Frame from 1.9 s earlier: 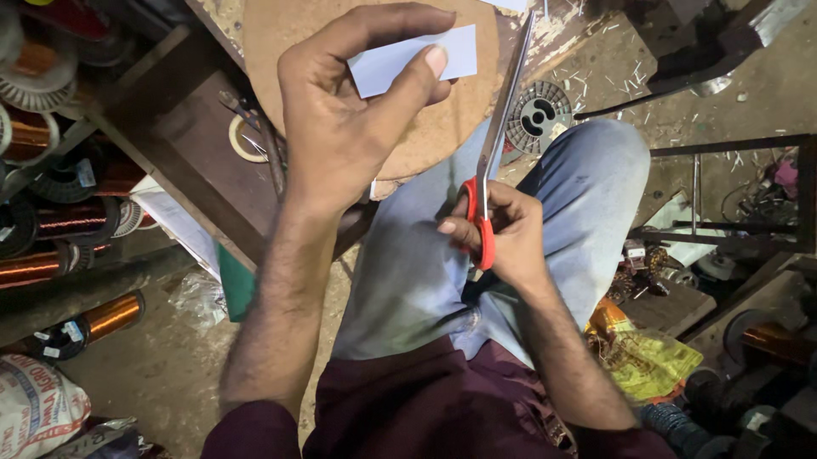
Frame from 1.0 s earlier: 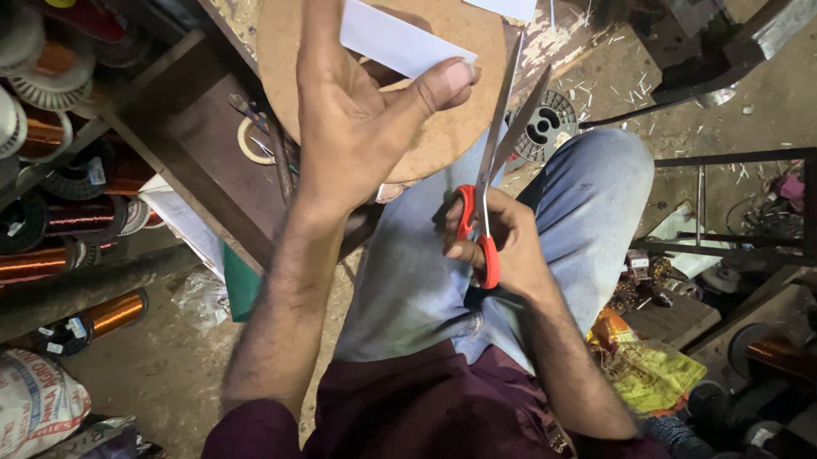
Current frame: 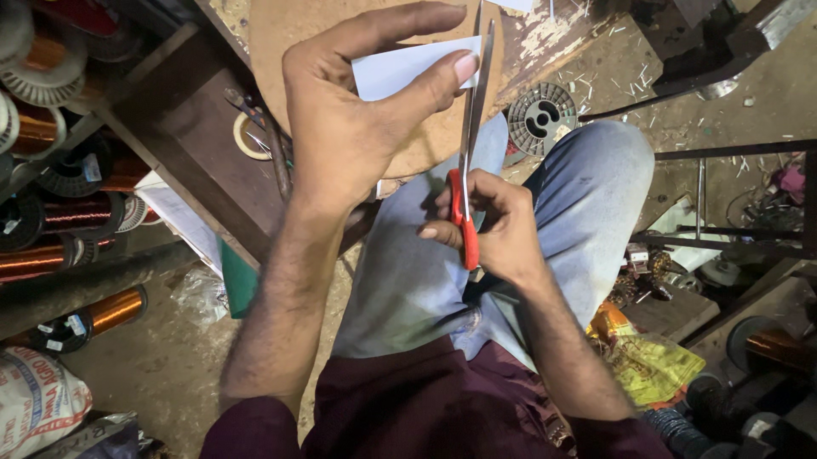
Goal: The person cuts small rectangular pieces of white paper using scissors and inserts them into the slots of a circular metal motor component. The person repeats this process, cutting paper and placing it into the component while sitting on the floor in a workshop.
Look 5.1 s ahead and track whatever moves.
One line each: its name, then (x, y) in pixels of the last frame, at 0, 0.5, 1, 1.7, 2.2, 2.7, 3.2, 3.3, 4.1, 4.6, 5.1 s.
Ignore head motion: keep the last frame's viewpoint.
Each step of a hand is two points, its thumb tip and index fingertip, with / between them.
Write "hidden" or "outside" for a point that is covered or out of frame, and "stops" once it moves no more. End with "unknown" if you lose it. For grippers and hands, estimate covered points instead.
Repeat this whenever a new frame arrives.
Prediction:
red-handled scissors: (467, 159) (469, 159) (460, 357) stops
white paper strip: (416, 68) (412, 69) (401, 83) (380, 69) (425, 79) (444, 110) (470, 64) (474, 61) (457, 39) (444, 40) (383, 69)
round black motor stator: hidden hidden (362, 146) (362, 146) (362, 146) (362, 146) (362, 146) (362, 146) (362, 146) (362, 146) (350, 111)
left hand: (460, 62)/(448, 26) (459, 63)/(449, 32) (439, 78)/(423, 21) (393, 65)/(387, 56) (394, 68)/(381, 53) (403, 89)/(409, 75) (423, 99)/(436, 75) (424, 100)/(432, 77) (429, 62)/(422, 24) (368, 111)/(385, 68) (320, 56)/(342, 39)
right hand: (424, 234)/(441, 204) (432, 223)/(455, 214) (503, 383)/(492, 369) (498, 59)/(492, 39) (483, 71)/(477, 46) (489, 87)/(480, 72) (512, 51)/(500, 22) (510, 51)/(497, 24) (488, 54)/(486, 25) (445, 32)/(449, 7) (383, 66)/(391, 47)

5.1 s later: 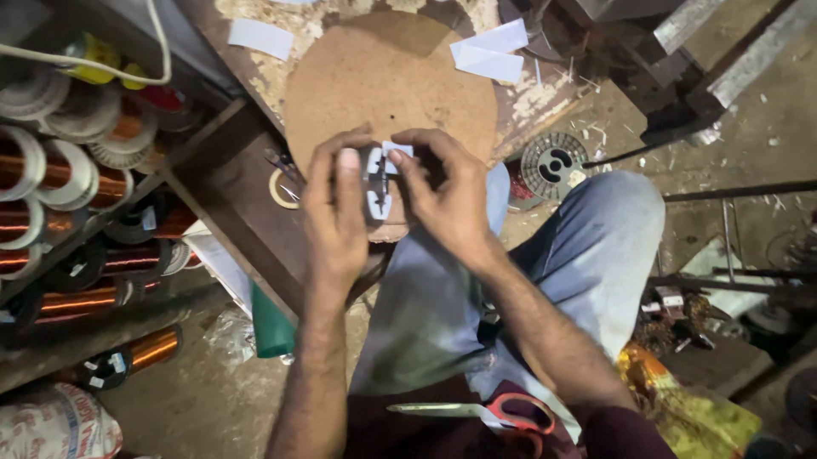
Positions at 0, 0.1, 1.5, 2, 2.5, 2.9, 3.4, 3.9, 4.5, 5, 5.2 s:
white paper strip: (397, 156) (390, 159) (409, 186) (434, 200) (382, 192) (383, 189) (380, 187) (381, 186) stops
round black motor stator: (370, 186) (359, 185) (374, 170) (395, 188) (375, 170) (389, 162) stops
left hand: (346, 153)/(364, 137) (321, 150)/(346, 137) unknown
right hand: (397, 153)/(403, 138) (390, 158)/(396, 143) (400, 207)/(414, 174) (417, 230)/(437, 145) (393, 199)/(390, 137) (397, 193)/(397, 136) (388, 191)/(390, 134) (392, 189)/(398, 138) (403, 188)/(409, 130) (407, 175)/(412, 138) (402, 185)/(409, 138)

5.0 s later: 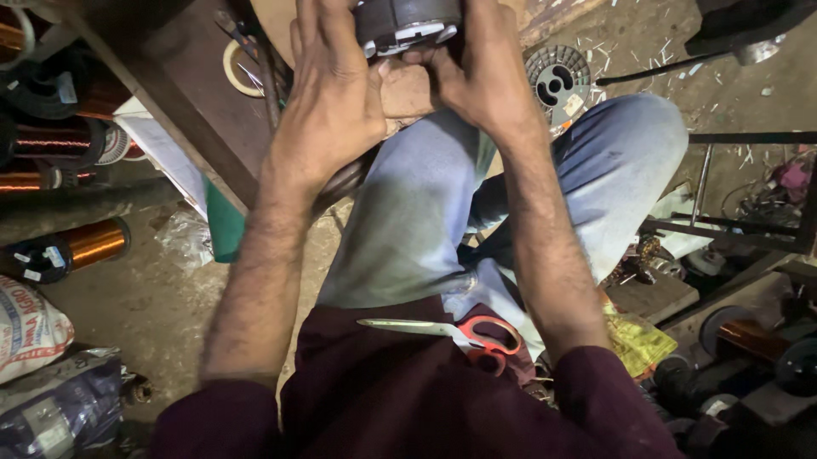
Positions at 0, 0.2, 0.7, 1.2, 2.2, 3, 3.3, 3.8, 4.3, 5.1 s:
round black motor stator: (407, 22) (403, 23) (404, 24) (400, 25) (384, 20) outside outside outside stops
white paper strip: hidden hidden hidden hidden hidden outside outside outside outside (619, 172)
left hand: (371, 75)/outside (372, 73)/outside (374, 69)/outside (380, 69)/(336, 4) (384, 81)/outside outside outside (369, 191)/(327, 154) (375, 194)/(362, 159) (589, 154)/(610, 126)
right hand: (422, 50)/outside (414, 61)/outside (417, 61)/(445, 2) (425, 62)/(445, 10) (450, 39)/outside (451, 30)/outside (438, 12)/outside outside outside (625, 191)/(653, 174)

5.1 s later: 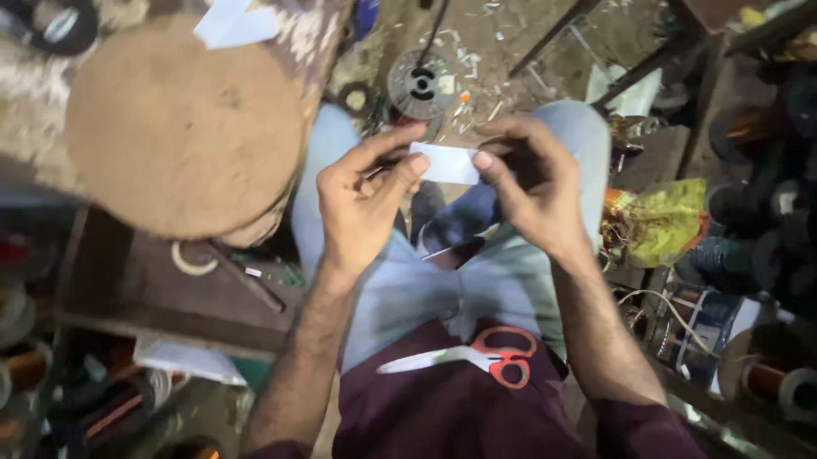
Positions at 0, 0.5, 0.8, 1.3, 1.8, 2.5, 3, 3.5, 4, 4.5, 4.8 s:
white paper strip: (446, 163) (452, 120) (445, 114) (446, 115) (455, 119) (418, 113) (475, 130) (485, 107) (494, 102) (442, 125) (445, 133)
left hand: (420, 164)/(417, 132) (431, 114)/(431, 98) (427, 106)/(428, 96) (430, 110)/(431, 109) (433, 113)/(437, 111) (394, 105)/(395, 103) (470, 113)/(474, 103) (484, 114)/(470, 93) (491, 114)/(485, 113) (446, 144)/(443, 148) (443, 133)/(435, 130)
right hand: (476, 163)/(483, 134) (443, 118)/(446, 103) (435, 116)/(439, 105) (443, 126)/(450, 115) (449, 129)/(466, 121) (468, 130)/(476, 122) (474, 135)/(476, 126) (483, 130)/(478, 114) (477, 130)/(476, 112) (517, 93)/(519, 85) (451, 132)/(450, 121)

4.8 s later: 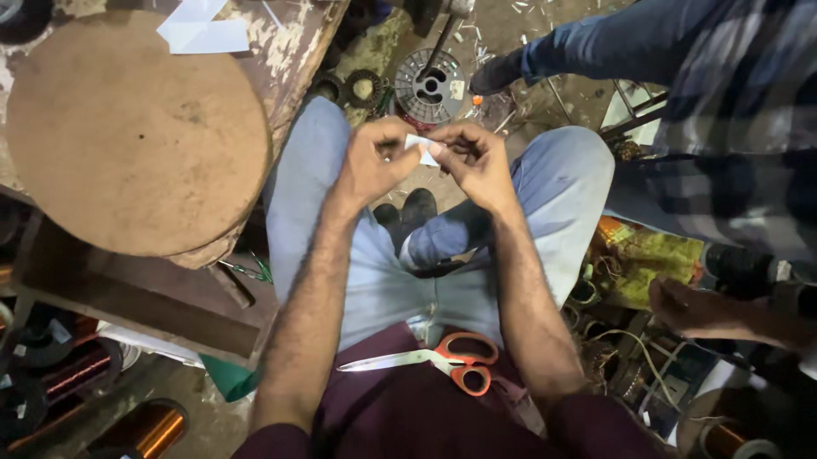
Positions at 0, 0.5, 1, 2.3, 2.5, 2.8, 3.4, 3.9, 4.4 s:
red-handled scissors: (429, 357) (429, 357) (435, 363) (432, 240) (432, 241) (434, 243) (433, 241) (434, 238) (440, 369)
white paper strip: (423, 149) (454, 150) (449, 150) (402, 187) (397, 185) (394, 184) (391, 188) (395, 199) (363, 205)
left hand: (422, 148)/(415, 144) (449, 157)/(438, 141) (447, 168)/(449, 135) (409, 219)/(397, 165) (406, 218)/(392, 161) (404, 218)/(388, 161) (404, 225)/(387, 166) (406, 235)/(389, 173) (367, 222)/(345, 201)
right hand: (432, 147)/(433, 136) (462, 162)/(467, 155) (481, 381)/(460, 356) (403, 325)/(416, 279) (404, 321)/(417, 282) (407, 310)/(424, 290) (410, 298)/(432, 295) (412, 300)/(423, 281) (488, 382)/(465, 354)

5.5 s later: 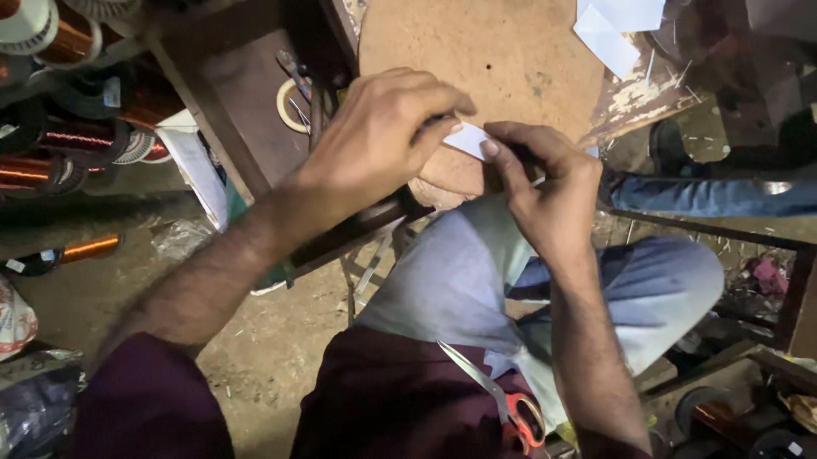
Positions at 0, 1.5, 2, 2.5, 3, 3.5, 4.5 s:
red-handled scissors: (499, 398) (538, 380) (608, 294) (601, 289) (592, 283) (588, 281) (580, 301)
white paper strip: (467, 140) (670, 246) (718, 257) (722, 251) (712, 247) (706, 249) (607, 228)
left hand: (460, 122)/(469, 101) (648, 274)/(686, 238) (686, 285)/(742, 239) (691, 282)/(745, 236) (683, 280)/(733, 228) (676, 281)/(726, 228) (581, 258)/(626, 198)
right hand: (493, 148)/(497, 130) (533, 419)/(540, 391) (547, 373)/(569, 312) (536, 347)/(571, 320) (535, 333)/(562, 333) (536, 328)/(561, 338) (535, 350)/(546, 334)

